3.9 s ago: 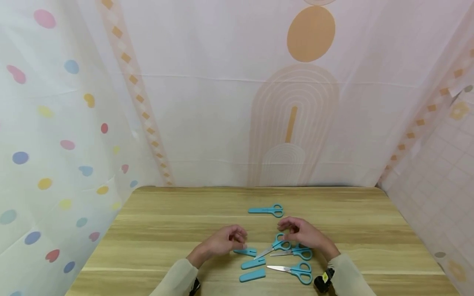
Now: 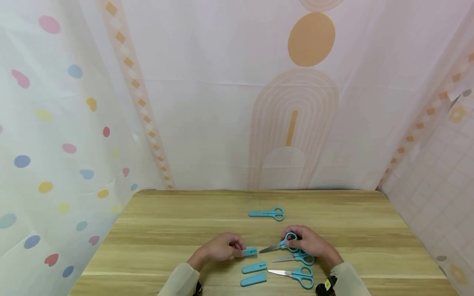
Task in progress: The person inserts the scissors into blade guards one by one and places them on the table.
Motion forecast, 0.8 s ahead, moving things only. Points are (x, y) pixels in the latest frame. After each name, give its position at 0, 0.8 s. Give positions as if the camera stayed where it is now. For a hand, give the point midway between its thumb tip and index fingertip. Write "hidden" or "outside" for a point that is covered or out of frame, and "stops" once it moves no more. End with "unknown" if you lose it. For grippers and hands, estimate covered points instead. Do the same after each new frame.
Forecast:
blue-handled scissors: (281, 245) (288, 234)
blue plastic blade guard: (247, 252) (244, 240)
left hand: (234, 251) (231, 240)
right hand: (272, 238) (278, 229)

